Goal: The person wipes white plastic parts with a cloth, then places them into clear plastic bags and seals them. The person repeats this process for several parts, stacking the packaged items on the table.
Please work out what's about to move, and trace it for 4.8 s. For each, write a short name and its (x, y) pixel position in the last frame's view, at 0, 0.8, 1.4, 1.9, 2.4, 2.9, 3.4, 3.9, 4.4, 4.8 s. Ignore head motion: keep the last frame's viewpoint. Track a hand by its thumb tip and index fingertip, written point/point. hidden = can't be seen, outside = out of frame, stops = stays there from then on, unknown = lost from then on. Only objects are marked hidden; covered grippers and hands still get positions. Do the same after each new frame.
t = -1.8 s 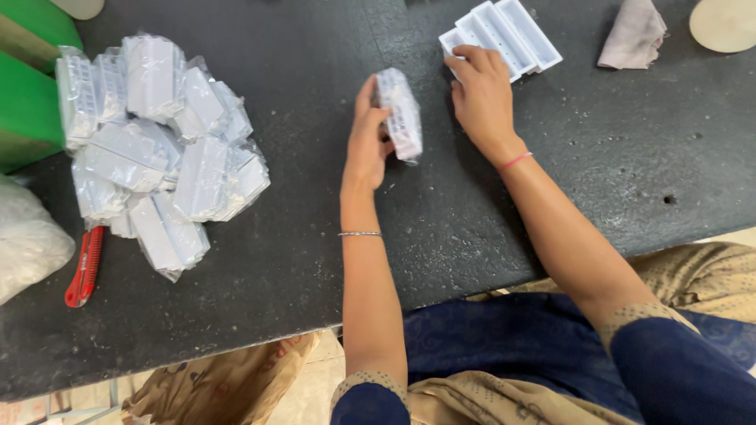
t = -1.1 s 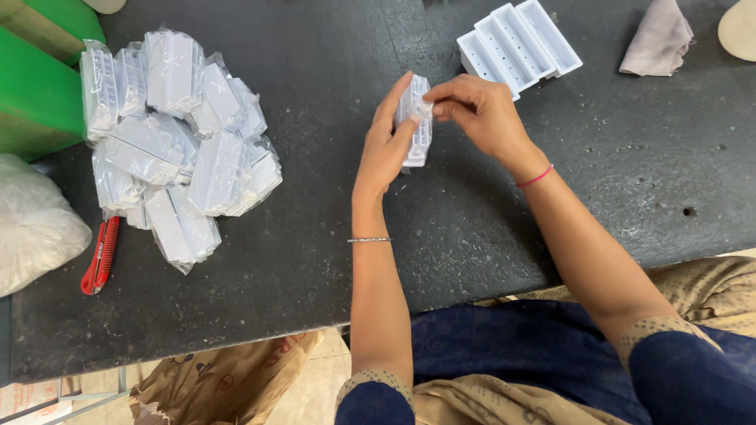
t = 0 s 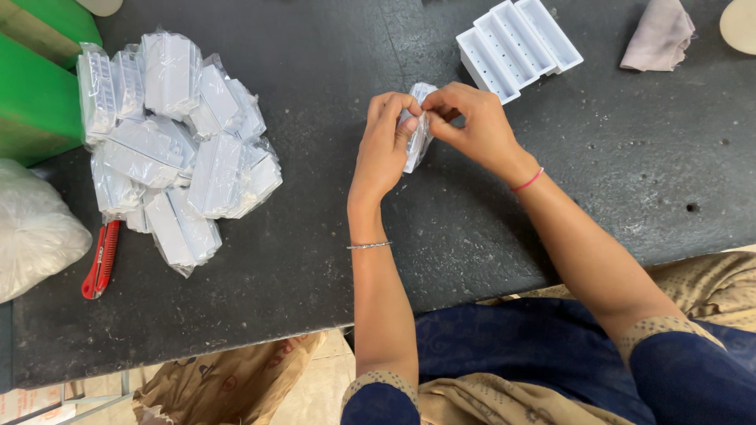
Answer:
right hand: (430, 119)/(428, 107) (427, 117)/(427, 110) (426, 117)/(423, 103) (427, 121)/(425, 109) (428, 120)/(426, 115) (431, 117)/(424, 104) (429, 114)/(430, 111) (441, 104)/(436, 107) (427, 122)/(427, 112) (422, 123)/(431, 116)

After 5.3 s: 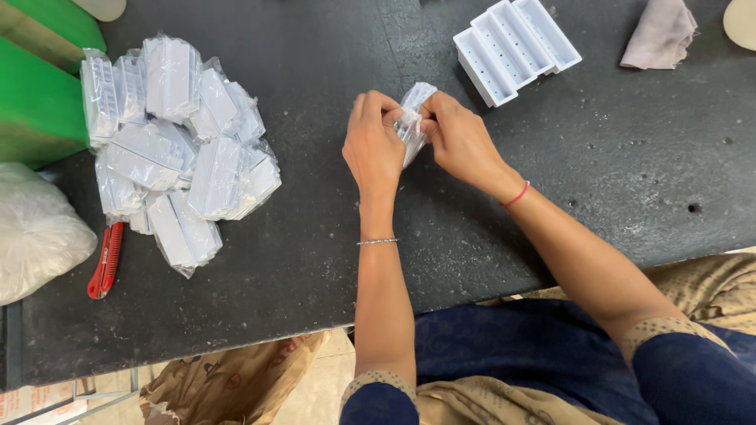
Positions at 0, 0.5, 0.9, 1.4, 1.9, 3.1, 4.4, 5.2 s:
clear plastic bag: (412, 124) (382, 124) (387, 125) (402, 137) (408, 139) (411, 120) (402, 121) (421, 110)
left hand: (395, 110)/(391, 112) (346, 111)/(345, 112) (371, 108)/(358, 93) (375, 94)/(374, 101) (393, 99)/(389, 100) (395, 107)/(391, 98) (383, 102)/(370, 86) (411, 174)/(395, 118)
right hand: (424, 122)/(428, 117) (417, 137)/(421, 130) (416, 130)/(423, 116) (414, 145)/(427, 141) (424, 140)/(407, 112) (434, 96)/(442, 94) (415, 147)/(418, 139) (422, 134)/(428, 62)

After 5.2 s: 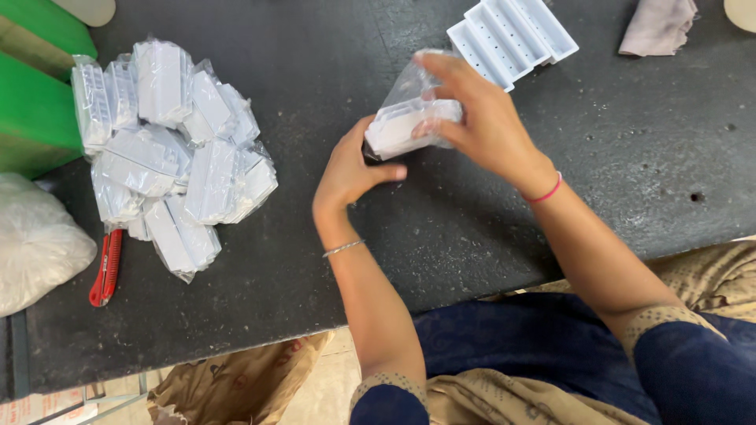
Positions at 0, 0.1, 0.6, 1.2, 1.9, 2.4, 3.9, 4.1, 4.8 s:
clear plastic bag: (415, 106) (420, 106) (409, 103) (421, 111) (308, 96) (324, 92) (424, 120) (420, 125) (403, 133)
white rectangular plastic part: hidden hidden (400, 108) (418, 119) (441, 82) (446, 71) (452, 69) stops
white rectangular plastic part: hidden hidden (372, 115) (389, 122) (300, 134) (316, 127) (393, 132) (386, 135) (401, 144)
left hand: (408, 171)/(389, 115) (409, 150)/(398, 120) (360, 89)/(374, 85) (394, 92)/(389, 98) (265, 120)/(278, 118) (282, 113)/(296, 106) (363, 93)/(370, 90) (362, 93)/(367, 90) (333, 96)/(338, 98)
right hand: (417, 131)/(420, 58) (431, 107)/(435, 44) (449, 77)/(442, 62) (419, 105)/(424, 78) (443, 94)/(465, 87) (454, 100)/(469, 94) (407, 140)/(408, 94) (408, 144)/(404, 94) (409, 149)/(405, 102)

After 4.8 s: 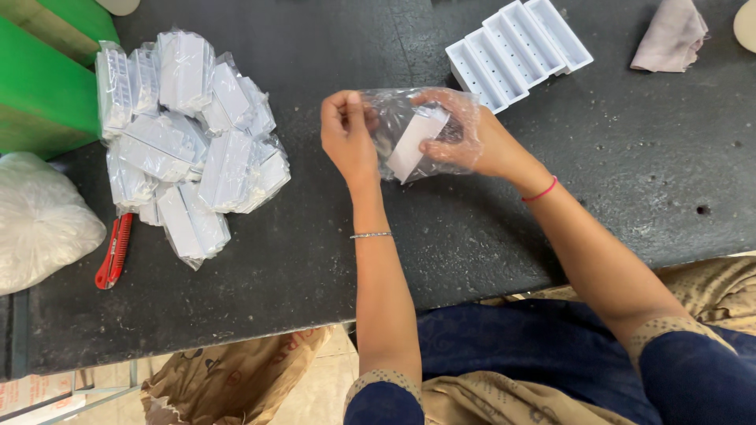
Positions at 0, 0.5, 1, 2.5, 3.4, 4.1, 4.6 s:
clear plastic bag: (418, 133) (328, 128) (337, 128) (486, 114) outside hidden hidden
white rectangular plastic part: (417, 143) (448, 97) (427, 128) (457, 85) stops
left hand: (351, 94)/(356, 96) (256, 137)/(268, 139) (265, 131)/(273, 131) (463, 125)/(461, 117) (416, 144)/(424, 133) (459, 151)/(465, 148) (529, 142)/(531, 140)
right hand: (423, 149)/(421, 104) (449, 92)/(471, 68) (438, 127)/(454, 118) (505, 128)/(505, 104) outside (715, 276)/(718, 266) outside

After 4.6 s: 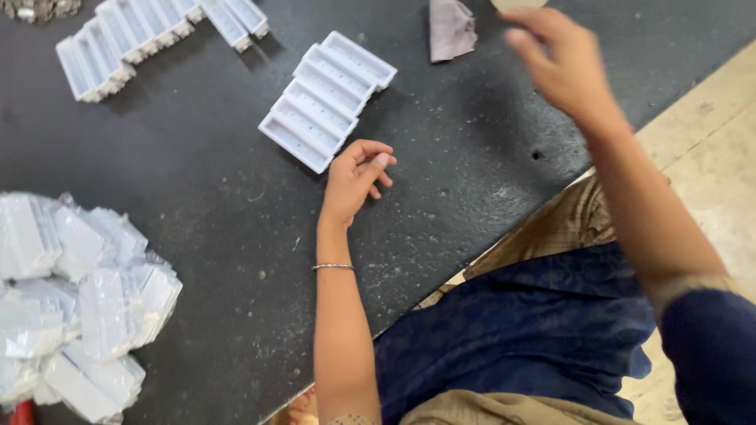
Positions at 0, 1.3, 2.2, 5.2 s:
grey-mauve cloth: (451, 29) (294, 136) (299, 152) (539, 6)
off-white plastic bottle: (519, 4) (519, 4) (519, 4) outside
left hand: (384, 155)/(388, 151) (261, 139)/(298, 113) (267, 144)/(309, 113) (191, 180)/(227, 147)
right hand: (519, 38)/(515, 16) (306, 188)/(288, 155) (318, 199)/(294, 159) outside

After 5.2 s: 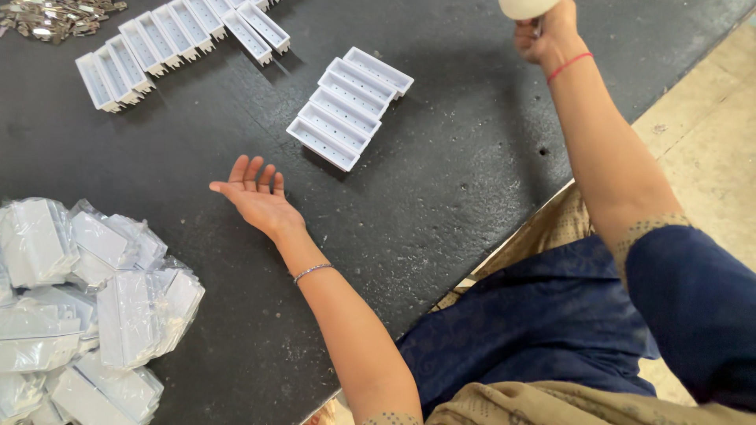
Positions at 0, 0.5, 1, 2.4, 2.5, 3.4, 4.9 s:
white rectangular plastic part: (323, 144) (323, 144) (312, 150) (306, 158) (307, 157) (308, 158) (267, 181)
grey-mauve cloth: (537, 27) (472, 43) (410, 58) (329, 125) (329, 125) (339, 98) (340, 210)
off-white plastic bottle: (527, 6) (505, 14) (481, 22) (481, 22) (481, 22) (481, 22) hidden
left hand: (211, 188)/(245, 158) (278, 144)/(281, 155) (316, 154)/(312, 167) (280, 150)/(308, 144) (281, 150)/(310, 146) (283, 151)/(298, 138) (242, 169)/(250, 156)

